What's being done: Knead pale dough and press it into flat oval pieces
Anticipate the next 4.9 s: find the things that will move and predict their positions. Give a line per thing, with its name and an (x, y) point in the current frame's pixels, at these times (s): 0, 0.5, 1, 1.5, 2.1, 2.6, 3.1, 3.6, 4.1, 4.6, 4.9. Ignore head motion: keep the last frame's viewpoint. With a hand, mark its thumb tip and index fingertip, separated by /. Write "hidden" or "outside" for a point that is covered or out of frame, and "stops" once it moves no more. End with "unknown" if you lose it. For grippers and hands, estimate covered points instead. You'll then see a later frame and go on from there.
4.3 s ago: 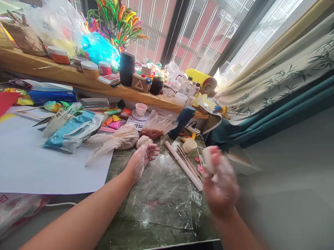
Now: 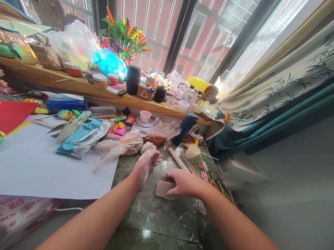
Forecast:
flattened pale dough piece: (166, 190) (169, 180) (174, 176) (179, 173) (171, 176) (174, 178) (176, 175) (174, 173) (170, 174) stops
left hand: (157, 151)/(159, 155) (163, 156)/(162, 159) (171, 174)/(170, 168) (170, 166)/(170, 164) (165, 160)/(165, 162) (168, 170)/(170, 167) (169, 183)/(172, 172) (172, 176)/(173, 170) (167, 173)/(169, 170) (167, 172)/(169, 166) (168, 171)/(170, 167)
right hand: (169, 197)/(165, 186) (171, 181)/(167, 173) (172, 180)/(174, 165) (177, 174)/(176, 170) (173, 178)/(171, 176) (172, 180)/(171, 177) (175, 177)/(176, 172) (173, 178)/(179, 168) (169, 179)/(170, 175) (169, 180)/(171, 181) (169, 180)/(171, 181)

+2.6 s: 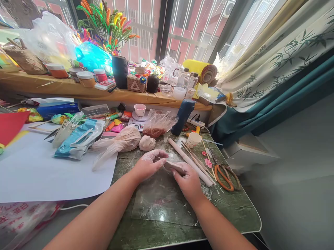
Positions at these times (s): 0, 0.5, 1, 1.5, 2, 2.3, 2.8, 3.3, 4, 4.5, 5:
flattened pale dough piece: (174, 168) (176, 165) (173, 164) (169, 165) (168, 165) (168, 164) (168, 165) (168, 164) (173, 163) (171, 165) (172, 167)
left hand: (166, 161)/(168, 158) (169, 174)/(172, 162) (171, 167)/(172, 161) (166, 164)/(168, 161) (166, 163)/(168, 157) (167, 163)/(169, 158) (166, 162)/(168, 159) (166, 163)/(169, 159) (168, 167)/(171, 162) (164, 156)/(166, 153) (168, 168)/(171, 164)
right hand: (172, 170)/(171, 167) (175, 167)/(176, 162) (172, 169)/(178, 158) (169, 170)/(170, 165) (170, 170)/(172, 172) (169, 171)/(171, 172) (172, 169)/(171, 170) (170, 170)/(171, 172) (177, 165)/(177, 158) (174, 167)/(172, 165) (171, 169)/(170, 166)

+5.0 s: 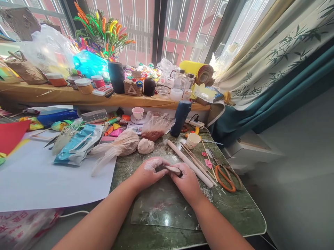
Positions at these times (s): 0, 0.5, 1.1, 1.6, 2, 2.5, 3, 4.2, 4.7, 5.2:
left hand: (167, 171)/(170, 166) (166, 177)/(170, 167) (162, 160)/(165, 157) (168, 173)/(171, 165) (166, 168)/(168, 159) (165, 167)/(168, 163) (167, 167)/(168, 165) (167, 161)/(166, 158) stops
right hand: (170, 172)/(169, 169) (175, 167)/(174, 165) (174, 169)/(174, 165) (172, 170)/(177, 159) (170, 172)/(169, 167) (170, 172)/(169, 169) (172, 171)/(170, 168) (178, 169)/(171, 159) (176, 167)/(171, 164) (178, 164)/(171, 161)

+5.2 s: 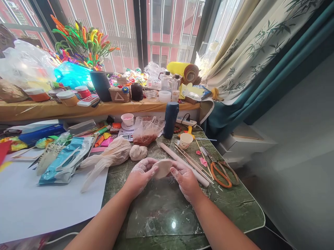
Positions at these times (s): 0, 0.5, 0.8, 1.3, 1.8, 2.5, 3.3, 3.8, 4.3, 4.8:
flattened pale dough piece: (163, 168) (164, 174) (161, 172) (163, 176) (159, 182) (156, 182) (165, 191) (165, 191) (165, 191) (163, 185)
left hand: (160, 167)/(159, 164) (159, 176)/(163, 172) (157, 179)/(161, 172) (162, 172)/(160, 173) (158, 168)/(157, 179) (158, 168)/(158, 176) (153, 164)/(155, 162) (124, 159)/(135, 164) (131, 157)/(141, 163) (139, 156)/(145, 163)
right hand: (170, 169)/(164, 166) (165, 178)/(167, 181) (166, 178)/(166, 177) (169, 172)/(164, 169) (164, 176)/(165, 184) (161, 182)/(163, 185) (171, 169)/(168, 163) (145, 169)/(145, 162) (141, 168)/(143, 163) (146, 236)/(148, 225)

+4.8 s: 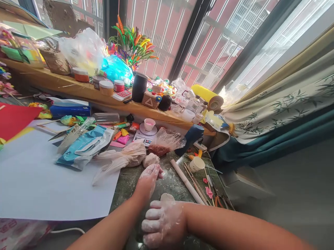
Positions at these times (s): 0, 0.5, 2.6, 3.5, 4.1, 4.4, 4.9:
flattened pale dough piece: (168, 203) (169, 210) hidden (177, 212) stops
right hand: outside/(154, 244) outside (206, 197)/(200, 194) (214, 193)/(203, 193) (216, 193)/(206, 189) (217, 193)/(205, 191) (212, 191)/(201, 190)

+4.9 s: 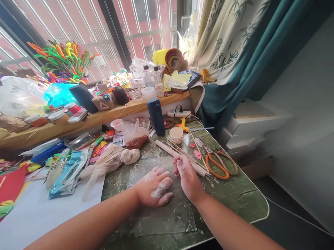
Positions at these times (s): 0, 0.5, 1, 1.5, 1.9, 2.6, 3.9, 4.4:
flattened pale dough piece: (156, 192) (156, 192) (156, 192) (156, 190) (158, 191) (161, 184) (160, 182) (159, 179)
left hand: (173, 194)/(172, 189) (138, 156)/(146, 159) (166, 161)/(167, 164) (162, 195)/(167, 173) (163, 208)/(168, 177) (167, 193)/(163, 170) (166, 195)/(173, 179) (163, 196)/(171, 174)
right hand: (179, 160)/(174, 162) (172, 165)/(170, 167) (173, 164)/(171, 167) (172, 164)/(171, 168) (170, 167)/(169, 168) (170, 166)/(169, 169) (175, 161)/(172, 165) (173, 161)/(171, 166)

